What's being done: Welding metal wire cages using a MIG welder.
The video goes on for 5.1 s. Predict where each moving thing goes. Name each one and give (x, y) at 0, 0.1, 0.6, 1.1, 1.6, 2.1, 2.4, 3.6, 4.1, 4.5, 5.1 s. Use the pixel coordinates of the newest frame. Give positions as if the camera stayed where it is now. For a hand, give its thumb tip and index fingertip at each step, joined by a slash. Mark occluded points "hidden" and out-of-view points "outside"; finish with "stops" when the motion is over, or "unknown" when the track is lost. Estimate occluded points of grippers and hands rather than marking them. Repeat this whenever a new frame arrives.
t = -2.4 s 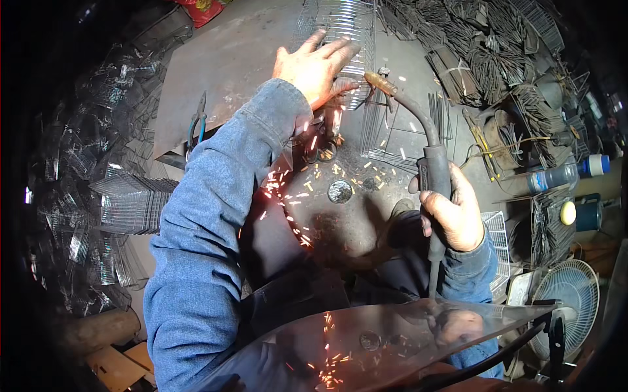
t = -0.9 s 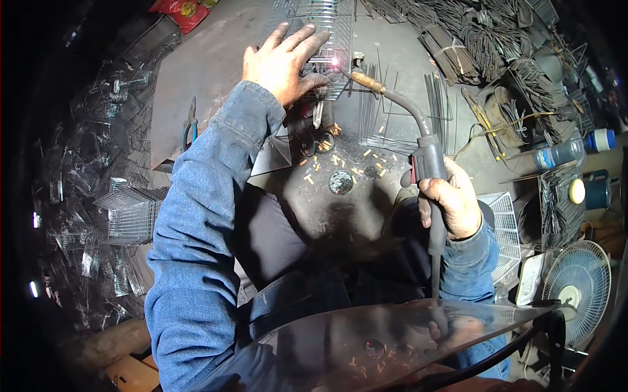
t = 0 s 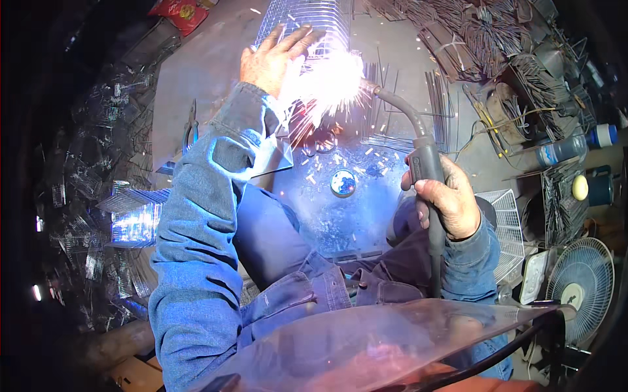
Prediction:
MIG welding torch: (427, 152) (428, 152) (458, 107) (431, 102) (430, 102) (425, 104) (448, 104) (400, 115) (403, 139) (362, 240) (362, 240)
long wire cage: (309, 34) (307, 35) (312, 16) (288, 24) (290, 24) (287, 24) (286, 25) (283, 25) (278, 25) (264, 34) (288, 39)
rotating metal rod jig: hidden hidden (357, 58) (312, 43) hidden hidden hidden hidden hidden (265, 49) (290, 59)
left hand: (316, 76)/(319, 34) (317, 77)/(319, 35) (323, 68)/(379, 28) (373, 39)/(383, 10) (374, 23)/(370, 14) (371, 41)/(372, 12) (367, 39)/(369, 3) (357, 29)/(364, 5) (365, 28)/(363, 2) outside (280, 11)/(268, 5)
right hand: (426, 185)/(415, 168) (427, 184)/(415, 169) (459, 121)/(449, 106) (424, 120)/(422, 108) (426, 119)/(422, 110) (419, 122)/(415, 113) (440, 117)/(432, 111) (394, 129)/(396, 127) (402, 158)/(408, 147) (482, 232)/(480, 229) (471, 240)/(472, 243)

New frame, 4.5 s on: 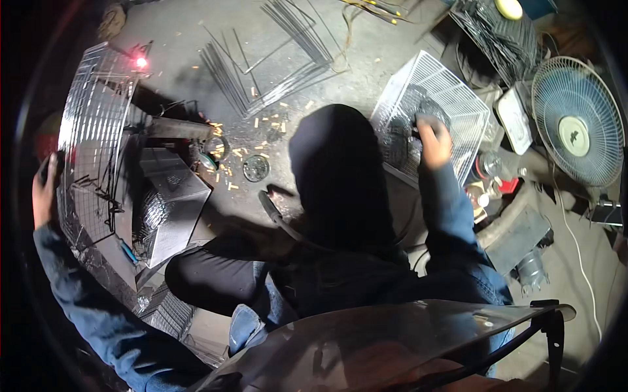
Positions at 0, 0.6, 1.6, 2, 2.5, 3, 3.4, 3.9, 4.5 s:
MIG welding torch: (278, 218) (278, 218) (278, 218) (278, 218) (278, 218) (278, 218) (278, 218) (288, 207) (215, 176)
long wire cage: (95, 142) (104, 136) (67, 202) (67, 202) (73, 191) (78, 169) (75, 170) (79, 174) (83, 173)
small wire end panel: hidden (439, 121) (101, 219) (112, 180) (131, 177) (134, 173) (132, 178) (132, 182) (131, 184)
rotating metal rod jig: (108, 147) (121, 142) hidden hidden hidden hidden hidden hidden hidden
left hand: (55, 156)/(55, 150) (75, 139)/(71, 135) (82, 231)/(72, 219) (87, 198)/(77, 182) (117, 195)/(87, 172) (130, 168)/(96, 143) (129, 170)/(95, 147) (126, 176)/(93, 154) (125, 180)/(92, 155)
right hand: (418, 127)/(415, 123) (422, 129)/(428, 129) (122, 203)/(121, 191) (142, 157)/(146, 149) (159, 148)/(161, 137) (155, 156)/(157, 144) (215, 161)/(223, 139) (298, 228)/(271, 197) (238, 223)/(228, 189)

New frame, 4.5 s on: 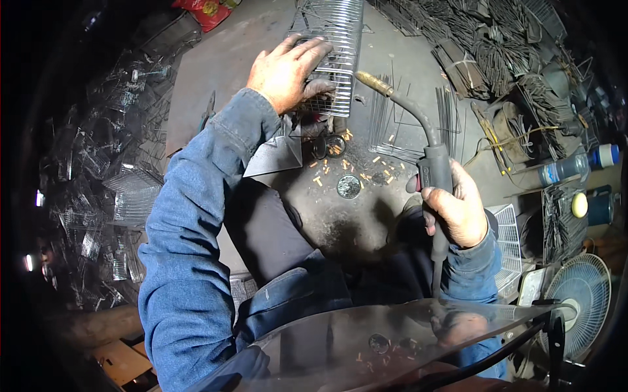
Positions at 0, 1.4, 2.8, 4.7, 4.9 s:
MIG welding torch: (437, 162) (414, 178) (473, 131) (460, 132) (460, 132)
long wire cage: (329, 44) (335, 63) (345, 38) (320, 27) (325, 25)
small wire end panel: (329, 95) (326, 95) (400, 43) (406, 35) (409, 36)
left hand: (328, 88)/(331, 46) (314, 93)/(325, 45) (385, 61)/(398, 29) (387, 54)/(401, 20) (389, 55)/(404, 20)
right hand: (431, 194)/(427, 174) (408, 201)/(397, 192) (466, 147)/(459, 138) (452, 150)/(451, 139) (450, 151)/(449, 139)

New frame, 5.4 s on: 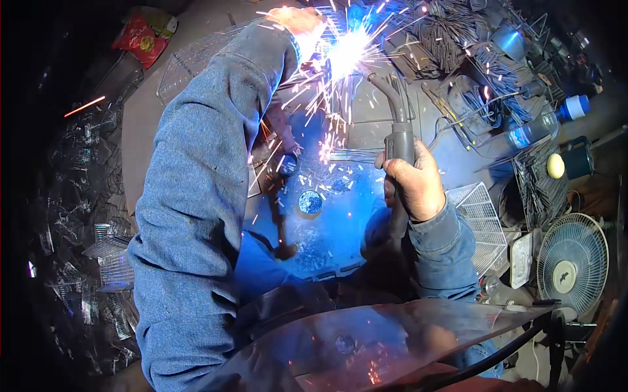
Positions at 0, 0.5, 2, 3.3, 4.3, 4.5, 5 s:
MIG welding torch: (400, 138) (396, 139) hidden (341, 241) (326, 269) stops
long wire cage: hidden hidden hidden (112, 268) (192, 100) (218, 74) (256, 44)
left hand: (306, 49)/(319, 21) (305, 64)/(320, 18) unknown
right hand: (393, 161)/(390, 152) (385, 161)/(387, 146) (379, 140)/(374, 136) (352, 252)/(352, 241) (479, 85)/(454, 87) (425, 16)/(413, 20) (362, 12)/(364, 21)

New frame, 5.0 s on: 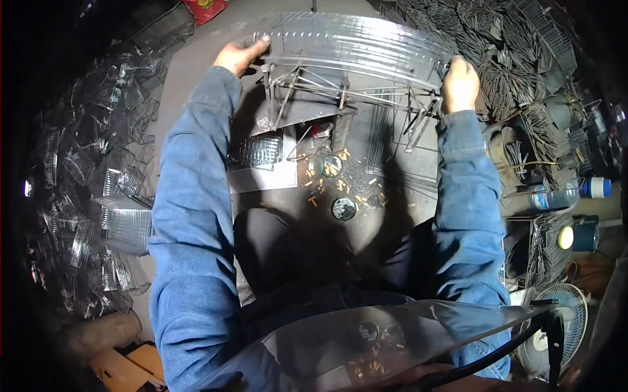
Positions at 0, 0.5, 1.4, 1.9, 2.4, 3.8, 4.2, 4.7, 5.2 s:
MIG welding torch: (357, 281) (357, 281) (357, 281) (357, 281) (357, 281) hidden (374, 252) (447, 232) (433, 225)
long wire cage: (355, 47) (342, 59) (395, 39) (391, 29) (325, 69) (348, 76) (342, 66) (349, 66) (348, 69)
small wire end panel: hidden hidden hidden (206, 316) (232, 200) (348, 132) (339, 128) stops
rotating metal rod jig: (345, 98) (345, 98) (395, 75) (395, 69) (321, 120) hidden hidden hidden hidden
left hand: (271, 41)/(265, 50) (273, 91)/(270, 95) (262, 312)/(252, 308) (208, 321)/(208, 319) (194, 189)/(202, 177) (354, 129)/(359, 82) (341, 128)/(349, 80) stops
right hand: (461, 56)/(456, 62) (460, 66)/(466, 73) (424, 111)/(427, 107) (422, 96)/(428, 90) (326, 207)/(327, 181) (339, 217)/(352, 205) (373, 266)/(370, 234) (435, 252)/(430, 230) (421, 249)/(419, 223)

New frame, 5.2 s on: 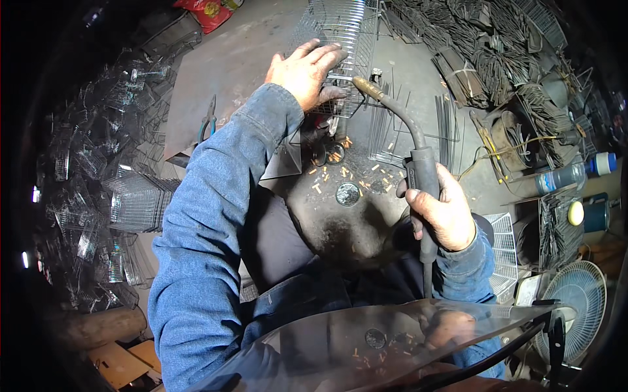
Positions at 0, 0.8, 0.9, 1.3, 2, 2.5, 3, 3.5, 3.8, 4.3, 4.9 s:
MIG welding torch: (423, 165) (422, 165) (422, 165) (420, 166) (419, 165) (420, 173) (427, 177) (425, 173) (425, 174) (483, 139) (451, 119)
long wire cage: (339, 47) (335, 41) (335, 42) (335, 42) (332, 47) (335, 56) (335, 56) (333, 53) (332, 52) (343, 48) (319, 37)
small wire end panel: (331, 98) (334, 100) (334, 100) (336, 102) (332, 99) (333, 94) (334, 95) (332, 94) (332, 94) (363, 91) (403, 51)
left hand: (337, 93)/(344, 54) (337, 96)/(337, 54) (338, 95)/(338, 54) (339, 93)/(340, 56) (342, 93)/(339, 54) (342, 92)/(341, 53) (340, 93)/(340, 51) (335, 93)/(332, 48) (333, 91)/(329, 47) (361, 103)/(364, 46) (398, 64)/(412, 35)
right hand: (414, 193)/(412, 172) (412, 197)/(408, 174) (413, 196)/(409, 174) (409, 194)/(410, 177) (408, 194)/(406, 177) (408, 196)/(404, 189) (419, 206)/(413, 190) (415, 200)/(410, 184) (415, 202)/(408, 185) (470, 160)/(461, 147) (430, 141)/(431, 135)

